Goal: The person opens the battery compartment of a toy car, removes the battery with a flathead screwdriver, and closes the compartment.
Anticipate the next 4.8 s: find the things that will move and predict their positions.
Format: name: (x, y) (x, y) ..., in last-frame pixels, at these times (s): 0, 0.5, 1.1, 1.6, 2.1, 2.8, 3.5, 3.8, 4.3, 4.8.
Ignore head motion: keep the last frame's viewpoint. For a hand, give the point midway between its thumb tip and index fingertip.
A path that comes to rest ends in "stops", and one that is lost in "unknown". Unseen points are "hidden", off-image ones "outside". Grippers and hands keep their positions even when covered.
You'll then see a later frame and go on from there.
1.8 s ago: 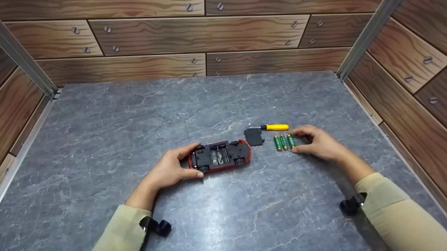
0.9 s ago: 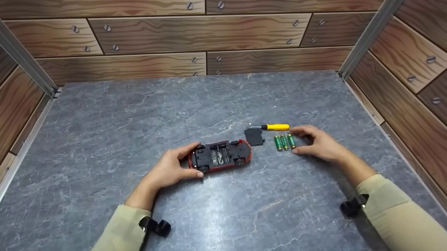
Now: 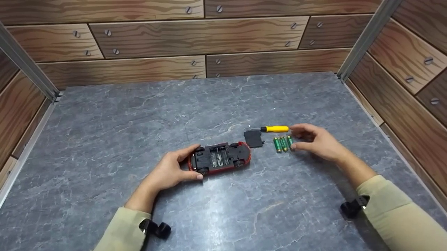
black plastic battery cover: (253, 139) (253, 139) (254, 139) (254, 139) (253, 138) (246, 134) (228, 150) (224, 153) (220, 156) (220, 156)
right hand: (294, 140) (272, 139) (262, 140) (261, 141) (261, 140) (255, 138) (237, 152) (233, 155) (229, 157) (229, 157)

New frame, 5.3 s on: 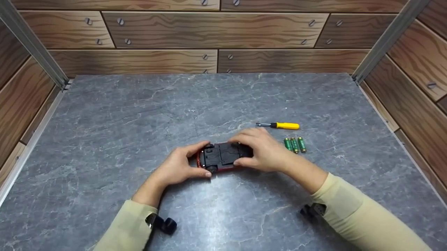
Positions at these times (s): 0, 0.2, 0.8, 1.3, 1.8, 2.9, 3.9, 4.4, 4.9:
right hand: (238, 155) (237, 156) (238, 157) (244, 155) (243, 155) (255, 157) (261, 159) stops

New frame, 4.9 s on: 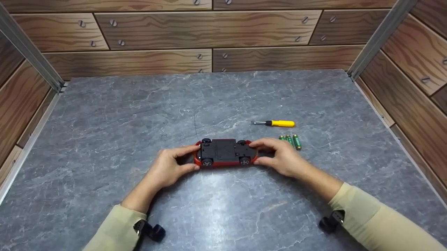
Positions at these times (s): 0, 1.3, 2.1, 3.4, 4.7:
red toy car: (226, 153) (229, 128) (228, 121) (223, 132) (223, 136)
left hand: (207, 159) (207, 129) (208, 119) (207, 129) (207, 135)
right hand: (257, 157) (264, 130) (264, 119) (255, 128) (253, 133)

